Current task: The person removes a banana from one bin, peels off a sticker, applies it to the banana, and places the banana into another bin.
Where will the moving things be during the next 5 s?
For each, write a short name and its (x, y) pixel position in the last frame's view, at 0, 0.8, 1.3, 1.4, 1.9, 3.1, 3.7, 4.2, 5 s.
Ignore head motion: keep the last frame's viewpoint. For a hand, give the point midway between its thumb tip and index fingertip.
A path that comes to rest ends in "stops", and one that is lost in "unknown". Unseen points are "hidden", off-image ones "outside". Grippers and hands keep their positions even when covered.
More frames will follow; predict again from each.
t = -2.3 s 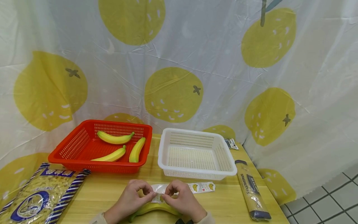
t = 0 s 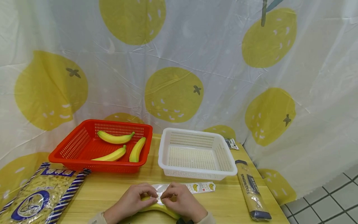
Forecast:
yellow banana: (157, 207) (156, 206) (157, 205) (157, 205) (157, 204) (158, 206) (163, 206) (181, 208) (193, 206)
banana label sticker: (159, 198) (159, 199) (159, 199) (159, 199) (159, 200) (161, 200) (166, 202) (185, 205) (197, 203)
left hand: (153, 200) (153, 200) (152, 200) (152, 200) (156, 200) (150, 201) (150, 184) (155, 168) (158, 165)
right hand: (158, 202) (158, 200) (159, 204) (159, 204) (155, 204) (157, 205) (170, 204) (188, 212) (200, 211)

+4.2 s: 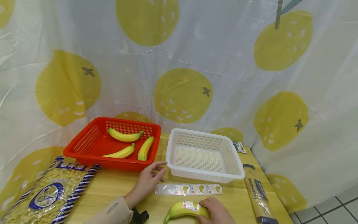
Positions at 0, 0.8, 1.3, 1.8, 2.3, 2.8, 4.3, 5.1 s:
yellow banana: (186, 208) (199, 207) (205, 186) (200, 153) (188, 143) (188, 147) (194, 145) (194, 145)
banana label sticker: (191, 205) (203, 204) (210, 183) (206, 151) (192, 141) (191, 145) hidden (192, 145)
left hand: (162, 167) (166, 165) (166, 165) (166, 164) (165, 165) (166, 165) (166, 163) (129, 129)
right hand: (194, 213) (206, 212) (212, 191) (209, 159) (198, 146) (194, 149) (177, 140) (145, 163)

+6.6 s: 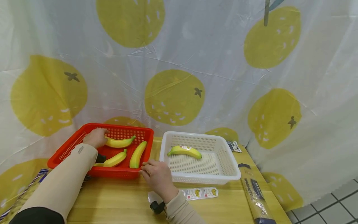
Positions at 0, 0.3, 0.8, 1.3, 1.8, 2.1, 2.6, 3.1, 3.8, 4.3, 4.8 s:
yellow banana: (117, 143) (117, 143) (116, 143) (115, 146) (115, 148) (115, 148) (115, 148) (120, 140) (146, 154) (163, 191) (166, 202)
left hand: (103, 136) (102, 132) (102, 139) (100, 150) (99, 153) (98, 152) (99, 148) (107, 136) (130, 153) (140, 186) (145, 195)
right hand: (136, 170) (136, 170) (136, 171) (136, 171) (136, 171) (136, 171) (136, 170) (136, 169) (161, 176) (184, 183) (184, 186)

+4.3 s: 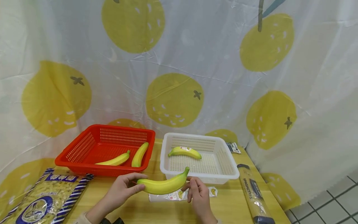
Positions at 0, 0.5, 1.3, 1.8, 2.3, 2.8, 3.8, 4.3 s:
yellow banana: (163, 187) (166, 198) (162, 201) (159, 205) (161, 208) stops
left hand: (142, 183) (146, 192) (145, 196) (144, 206) (144, 211) (144, 211) (148, 202) (149, 201)
right hand: (184, 181) (184, 184) (178, 196) (176, 213) (175, 216) (180, 193) (178, 194) (177, 192)

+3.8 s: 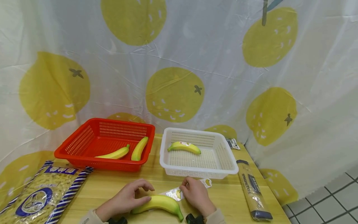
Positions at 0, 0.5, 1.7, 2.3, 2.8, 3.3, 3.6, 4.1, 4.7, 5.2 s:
white sticker strip: (180, 192) (178, 185) (178, 188) (174, 187) (174, 188) (171, 191) (169, 190) (167, 186) (162, 185) (159, 188)
left hand: (148, 195) (148, 194) (149, 191) (155, 191) (156, 192) (154, 189) (152, 185) (151, 186) (157, 191) (156, 194)
right hand: (177, 189) (176, 186) (175, 186) (171, 187) (170, 186) (167, 188) (166, 188) (167, 184) (161, 189) (157, 192)

